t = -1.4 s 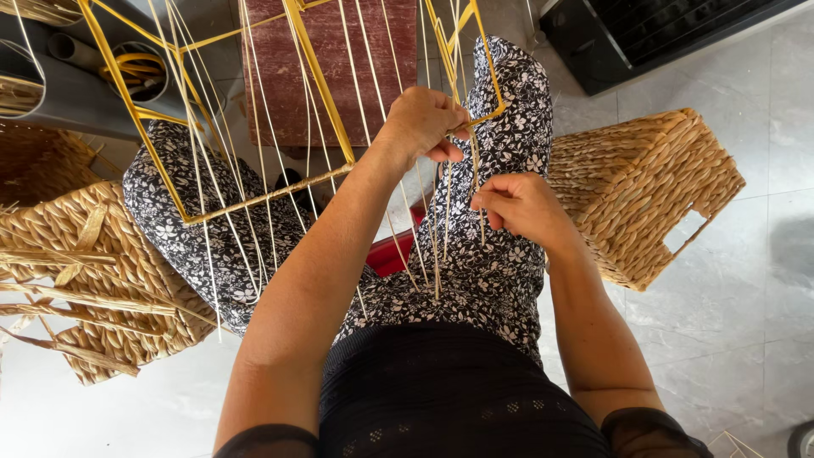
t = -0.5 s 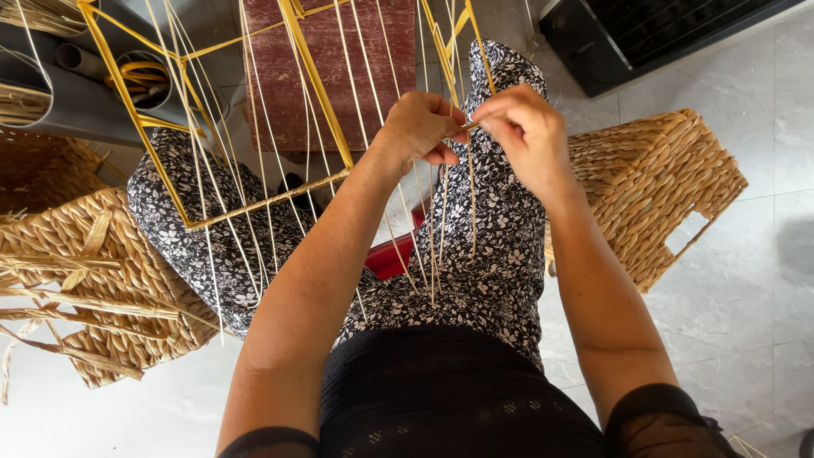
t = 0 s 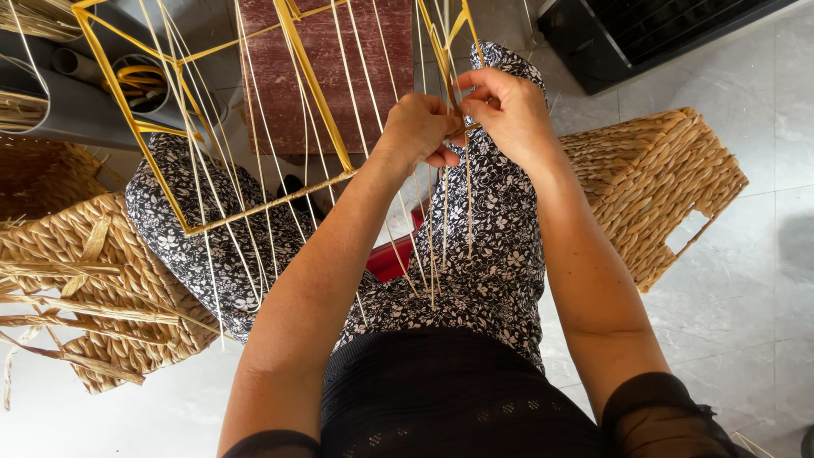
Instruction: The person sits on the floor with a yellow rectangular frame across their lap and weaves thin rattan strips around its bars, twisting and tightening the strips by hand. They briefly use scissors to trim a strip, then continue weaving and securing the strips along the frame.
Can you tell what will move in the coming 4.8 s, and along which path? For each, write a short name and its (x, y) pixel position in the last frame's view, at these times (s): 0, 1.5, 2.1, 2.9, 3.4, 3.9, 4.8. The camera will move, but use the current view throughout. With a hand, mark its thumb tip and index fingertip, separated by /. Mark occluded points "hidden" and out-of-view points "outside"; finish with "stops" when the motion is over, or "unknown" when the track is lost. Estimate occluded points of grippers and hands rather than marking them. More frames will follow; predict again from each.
yellow rectangular wire frame: (299, 74) (300, 77) (301, 68) (310, 76) (309, 90) (306, 94) (305, 96)
thin pale rattan stick: (463, 127) (462, 119) (457, 84) (450, 91) (448, 110) stops
left hand: (457, 120)/(458, 130) (462, 106)/(459, 118) (448, 120)/(449, 98) (458, 116)/(460, 118) (460, 132)/(459, 145) (455, 135)/(450, 140) (455, 137)/(450, 141)
right hand: (467, 105)/(462, 85) (478, 141)/(476, 147) (481, 114)/(471, 129) (491, 118)/(479, 132) (500, 56)/(489, 68) outside outside

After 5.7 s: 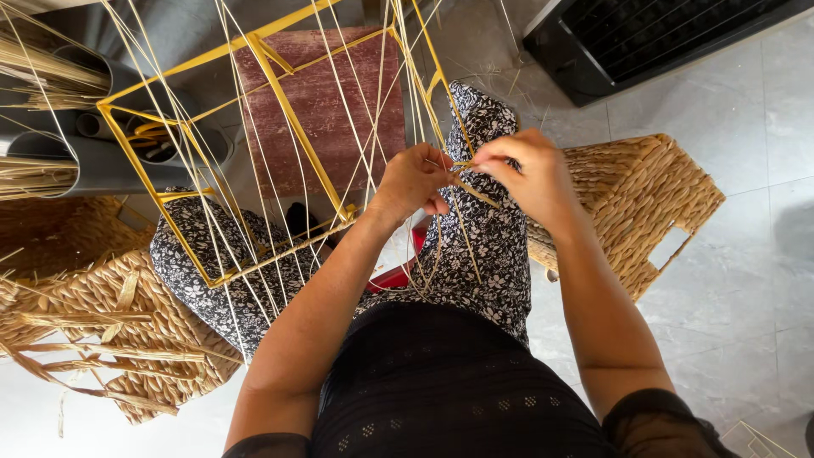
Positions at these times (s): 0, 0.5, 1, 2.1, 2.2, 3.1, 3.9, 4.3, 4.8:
flat tan weaving strip: (481, 178) (475, 187) (537, 205) (510, 218) (510, 216) (459, 161) (444, 141) (456, 181) (498, 182)
right hand: (478, 161)/(478, 154) (464, 175)/(468, 158) (483, 167)/(480, 162) (457, 165)/(459, 161) (453, 153)/(457, 148) (476, 124)/(456, 146) (476, 187)/(463, 172) (461, 197)/(455, 199) (513, 183)/(505, 196)

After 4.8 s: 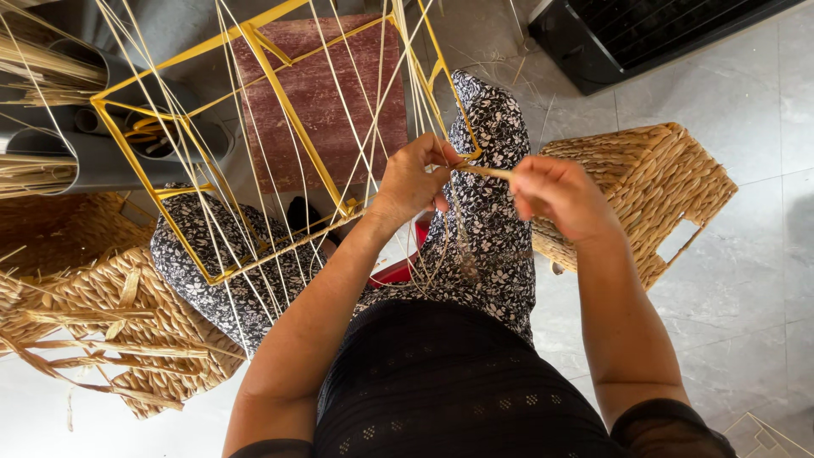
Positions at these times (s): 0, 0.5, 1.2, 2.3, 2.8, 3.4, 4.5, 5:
yellow rectangular wire frame: (287, 122) (289, 123) (289, 124) (287, 122) (287, 123) (286, 124) (290, 117) (301, 111)
flat tan weaving strip: (502, 174) (517, 140) (494, 123) (454, 87) (451, 87) (467, 170) (516, 145) (515, 139)
left hand: (446, 173)/(450, 162) (460, 170)/(452, 156) (458, 157)/(447, 150) (454, 150)/(457, 172) (450, 154)/(453, 174) (447, 152)/(458, 152) (427, 138)/(430, 141) (457, 233)/(435, 230)
right hand: (518, 175)/(510, 189) (470, 96)/(449, 105) (463, 89)/(447, 98) (472, 175)/(475, 171) (466, 180)/(472, 170) (478, 183)/(479, 181) (462, 95)/(448, 107) (468, 89)/(453, 104)

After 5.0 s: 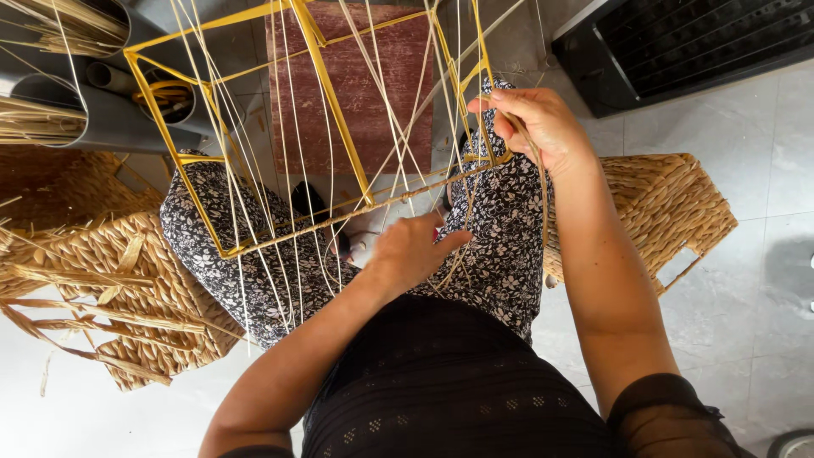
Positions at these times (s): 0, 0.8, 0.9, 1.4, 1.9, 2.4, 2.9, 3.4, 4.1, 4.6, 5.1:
yellow rectangular wire frame: (324, 95) (385, 72) (397, 69) (406, 66) (332, 97) (313, 101) (312, 102) stops
flat tan weaving strip: (534, 150) (574, 115) (585, 101) (598, 88) (521, 34) (498, 69) (479, 69) (466, 78) (462, 87) (457, 89) (448, 84)
thin pale rattan stick: hidden hidden hidden hidden (405, 230) (637, 166) (565, 101) (489, 87) (481, 151) (479, 153) (470, 149)
left hand: (465, 236)/(441, 231) (299, 219)/(308, 200) (176, 244)/(174, 235) (185, 257)/(192, 262) (416, 222)/(422, 205) (486, 172)/(475, 154) (481, 161)/(474, 160) (478, 160)/(472, 157) (478, 159)/(475, 152) (477, 156)/(472, 152) (468, 150)/(462, 145)
right hand: (495, 96)/(477, 109) (585, 58)/(542, 81) (602, 53)/(553, 79) (630, 47)/(570, 71) (560, 106)/(522, 103) (673, 135)/(645, 140) (728, 9)/(692, 26) (498, 59)/(494, 58) (489, 217)/(479, 221) (498, 225)/(486, 214) (477, 181)/(468, 181)

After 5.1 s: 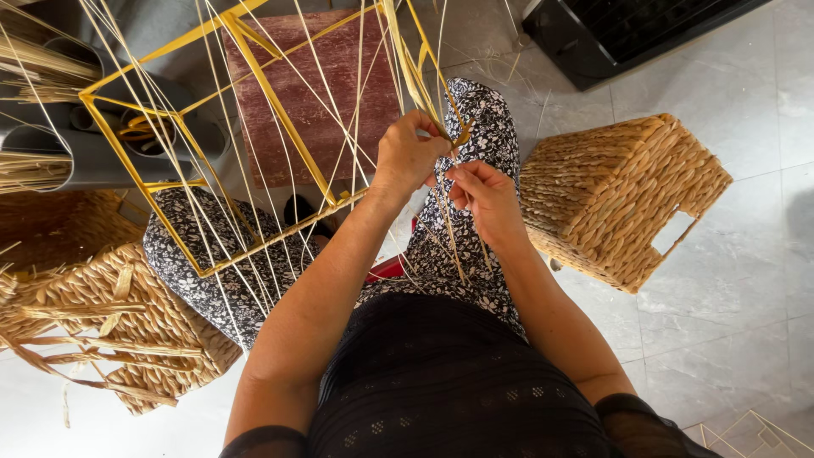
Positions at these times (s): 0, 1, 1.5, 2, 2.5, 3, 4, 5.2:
flat tan weaving strip: (415, 79) (417, 88) (445, 148) (485, 157) (508, 133) (458, 160) (506, 137) (487, 135)
thin pale rattan stick: (448, 140) (453, 115) (455, 113) (448, 133) (447, 111) (449, 121) (445, 120) (444, 126)
left hand: (445, 142)/(439, 137) (439, 136)/(427, 134) (439, 139)/(447, 122) (448, 137)/(449, 138) (459, 148)/(447, 136) (457, 133)/(452, 153) (458, 146)/(444, 127) (456, 130)/(453, 132)
right hand: (461, 172)/(452, 173) (439, 158)/(442, 129) (439, 162)/(432, 161) (489, 158)/(486, 166) (445, 81)/(432, 97) (474, 169)/(467, 163) (455, 99)/(447, 112) (491, 127)/(484, 139)

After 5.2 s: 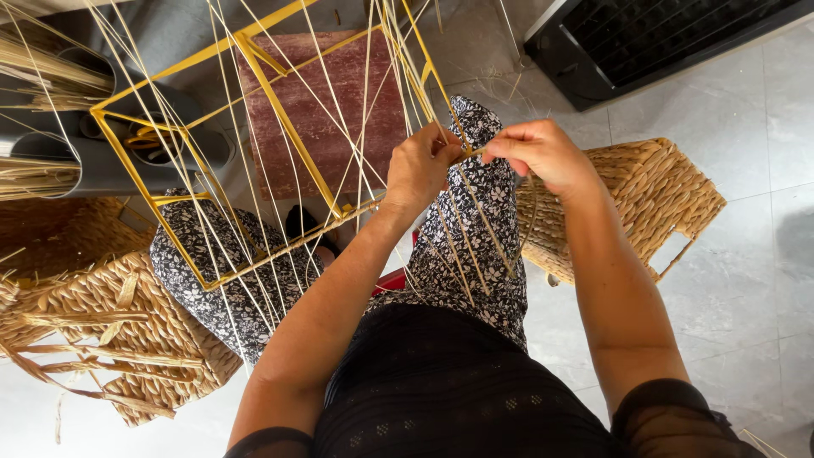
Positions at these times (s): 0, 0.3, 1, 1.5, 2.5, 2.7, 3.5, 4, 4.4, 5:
flat tan weaving strip: (490, 153) (519, 142) (439, 72) (513, 140) (467, 184) (468, 184) (481, 176) (477, 174) (481, 139) (516, 139)
left hand: (459, 147)/(456, 149) (472, 150)/(457, 151) (458, 144)/(451, 159) (442, 118)/(429, 108) (466, 141)/(467, 137) (465, 142)/(466, 138) (468, 161)/(466, 150) (468, 155)/(464, 138) (477, 134)/(467, 123) (466, 137)/(469, 131)
right hand: (494, 145)/(487, 156) (485, 117)/(472, 132) (463, 126)/(454, 124) (511, 135)/(504, 120) (455, 184)/(461, 183) (456, 184)/(463, 185) (463, 160)/(456, 175) (462, 158)/(454, 168) (478, 142)/(474, 142) (539, 125)/(537, 129)

